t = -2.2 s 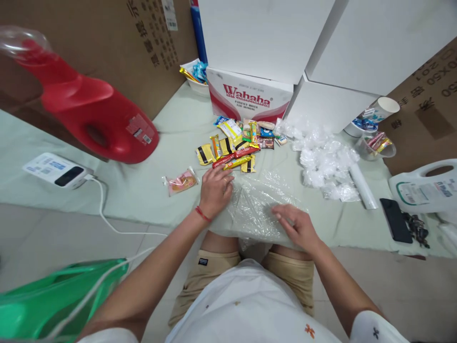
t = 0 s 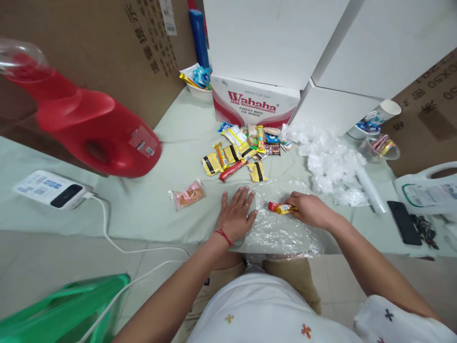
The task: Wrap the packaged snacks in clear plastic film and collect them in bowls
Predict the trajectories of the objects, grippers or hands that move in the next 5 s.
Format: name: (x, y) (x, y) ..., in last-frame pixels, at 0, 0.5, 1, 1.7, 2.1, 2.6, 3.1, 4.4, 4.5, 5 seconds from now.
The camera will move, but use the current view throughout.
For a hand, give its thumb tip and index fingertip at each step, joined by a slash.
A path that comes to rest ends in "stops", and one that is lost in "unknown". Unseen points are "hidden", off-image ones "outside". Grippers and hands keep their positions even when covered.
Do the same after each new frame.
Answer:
red snack bar: (278, 207) (273, 212) (278, 213) (278, 213) (278, 213) (278, 213) (274, 215) (282, 217) stops
yellow snack bar: (285, 208) (277, 205) (276, 195) (276, 195) (276, 195) (276, 195) (268, 206) (278, 207) stops
red snack bar: (233, 170) (233, 170) (229, 173) (276, 205) (277, 202) (277, 202) (273, 212) hidden hidden (280, 213)
orange-yellow snack bar: (221, 155) (221, 155) (221, 155) (221, 155) (221, 155) (221, 155) (221, 155) (219, 151) (215, 153) (281, 190)
yellow packet with black stripe: (257, 171) (257, 171) (257, 171) (257, 171) (259, 178) (266, 162) stops
right hand: (293, 211)/(288, 211) (280, 212)/(276, 206) (241, 172)/(237, 172) (289, 209)/(284, 205) (261, 185)/(262, 175) (267, 170)/(266, 164) (274, 218)/(268, 200) (223, 157)/(224, 158) (222, 159)/(222, 158) (288, 196)/(290, 194)

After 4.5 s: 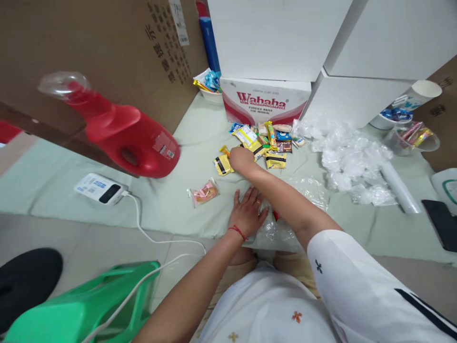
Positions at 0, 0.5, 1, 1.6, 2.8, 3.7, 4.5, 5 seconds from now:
clear plastic film sheet: (293, 217) (293, 217) (301, 217) (304, 220) (297, 223) (300, 222) (287, 212) (283, 208)
red snack bar: (276, 215) (276, 215) (276, 215) (276, 215) (295, 226) (298, 223) (287, 218) (284, 218)
yellow snack bar: (289, 204) (289, 204) (289, 204) (289, 204) (292, 207) (299, 212) (285, 209) (282, 209)
red snack bar: hidden (291, 210) (291, 210) (291, 210) (294, 216) (299, 218) (286, 214) (284, 214)
orange-yellow snack bar: (226, 152) (291, 187) (289, 197) (289, 197) (288, 201) (299, 206) (284, 203) (282, 204)
left hand: (266, 208)/(265, 193) (266, 208)/(265, 190) (252, 197)/(253, 186) (263, 197)/(269, 200) (282, 218)/(280, 204) (286, 225)/(295, 227) (281, 228)/(281, 216) (262, 199)/(256, 196)
right hand: (232, 157)/(233, 157) (300, 193)/(302, 191) (295, 183)/(291, 177) (303, 200)/(300, 203) (313, 246)/(302, 245) (318, 230)/(307, 225) (297, 199)/(297, 202) (297, 200)/(296, 204)

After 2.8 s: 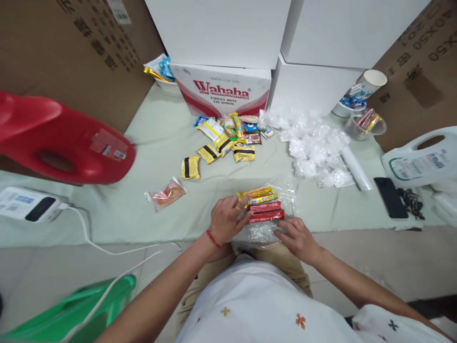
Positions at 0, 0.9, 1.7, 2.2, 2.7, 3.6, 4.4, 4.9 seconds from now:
clear plastic film sheet: (264, 213) (266, 213) (254, 205) (251, 201) (265, 202) (260, 204) (268, 204) (255, 201)
red snack bar: (266, 216) (268, 214) (259, 210) (257, 211) (264, 211) (256, 213) (268, 210) (265, 205)
yellow snack bar: (263, 199) (269, 203) (257, 202) (254, 202) (261, 202) (258, 204) (263, 202) (254, 198)
orange-yellow snack bar: (256, 193) (265, 198) (252, 195) (251, 197) (257, 197) (257, 199) (258, 201) (252, 197)
left hand: (251, 211)/(249, 197) (256, 217)/(266, 218) (251, 221)/(251, 209) (231, 195)/(226, 192) (239, 200)/(238, 202) (249, 200)/(256, 196) (256, 204)/(249, 202) (251, 202)/(246, 200)
right hand: (283, 234)/(273, 234) (283, 218)/(274, 214) (268, 190)/(269, 193) (267, 191)/(267, 195) (300, 179)/(297, 180) (255, 204)/(250, 200) (287, 190)/(289, 187) (261, 204)/(256, 205)

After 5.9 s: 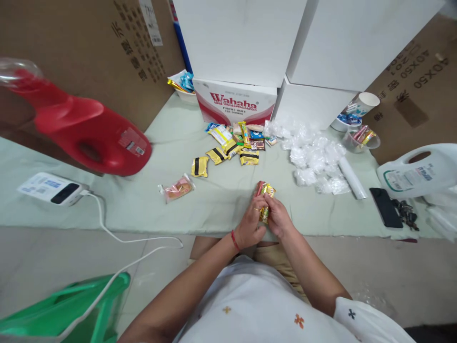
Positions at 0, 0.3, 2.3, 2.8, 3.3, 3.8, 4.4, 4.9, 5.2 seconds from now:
clear plastic film sheet: (264, 200) (259, 203) (370, 135) stops
red snack bar: (258, 191) (252, 200) hidden hidden hidden hidden hidden hidden hidden
red snack bar: (261, 192) (255, 202) hidden hidden hidden hidden hidden hidden hidden
folded clear plastic film: (305, 176) (305, 176) (305, 176) (306, 171) (314, 180) (310, 188) (311, 199) (255, 196) (246, 202)
small clear plastic wad: hidden hidden hidden hidden hidden (269, 184) (289, 181) stops
crumpled clear plastic wad: hidden hidden hidden hidden hidden (323, 187) (319, 198) (326, 186) (308, 180)
left hand: (270, 224)/(274, 208) (243, 204)/(239, 200) (250, 210)/(247, 199) (246, 212)/(246, 208) (287, 199)/(280, 199) (288, 188)/(275, 192) (306, 204)/(307, 199) (250, 195)/(248, 202) (243, 206)/(245, 205)
right hand: (264, 193)/(260, 195) (262, 196)/(256, 196) (374, 156)/(367, 157) (313, 176)/(309, 177) (308, 185)/(311, 193) (325, 195)/(327, 198) (323, 198)/(324, 204) (320, 182)/(321, 183) (295, 176)/(297, 175)

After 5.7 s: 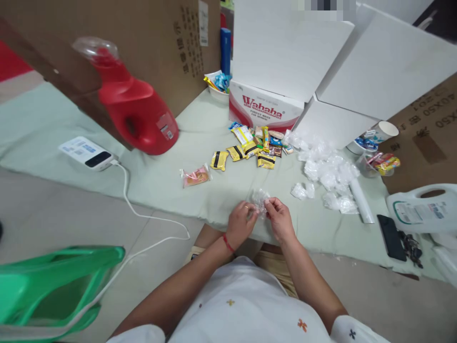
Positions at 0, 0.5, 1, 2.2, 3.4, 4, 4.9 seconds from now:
folded clear plastic film: (260, 200) (256, 209) (255, 214) (255, 205) (253, 210) (256, 204) (247, 209)
left hand: (256, 210)/(255, 210) (233, 199)/(235, 203) (247, 196)/(247, 202) (236, 185)/(239, 195) (233, 189)/(237, 199) (229, 188)/(231, 196) (233, 189)/(238, 198)
right hand: (266, 200)/(265, 205) (267, 209)/(270, 210) (267, 212)/(269, 215) (283, 217)/(280, 212) (268, 209)/(269, 210) (290, 207)/(291, 208) (257, 207)/(259, 196)

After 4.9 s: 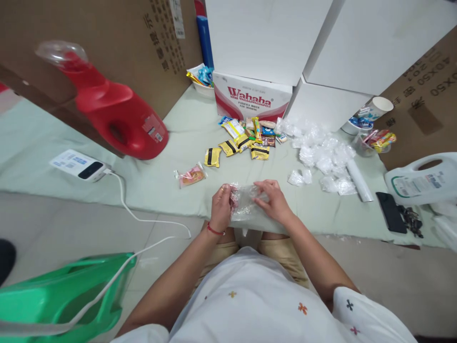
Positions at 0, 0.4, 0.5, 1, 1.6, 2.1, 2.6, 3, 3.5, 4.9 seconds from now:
folded clear plastic film: (246, 201) (259, 197) (261, 198) (263, 195) (260, 201) (260, 202) (267, 206) (268, 206) (261, 195) (267, 198)
left hand: (228, 183)/(235, 191) (223, 181)/(231, 189) (225, 181)/(233, 188) (247, 184)/(254, 197) (264, 195)/(261, 201) (225, 204)/(224, 207) (254, 188)/(252, 194) (251, 185)/(248, 198) (225, 176)/(222, 177) (251, 187)/(254, 176)
right hand: (255, 197)/(256, 187) (291, 182)/(289, 186) (294, 183)/(291, 187) (279, 203)/(272, 197) (270, 191)/(274, 181) (294, 190)/(293, 194) (290, 202)/(289, 198) (281, 183)/(280, 189) (290, 174)/(289, 181) (271, 248)/(268, 252)

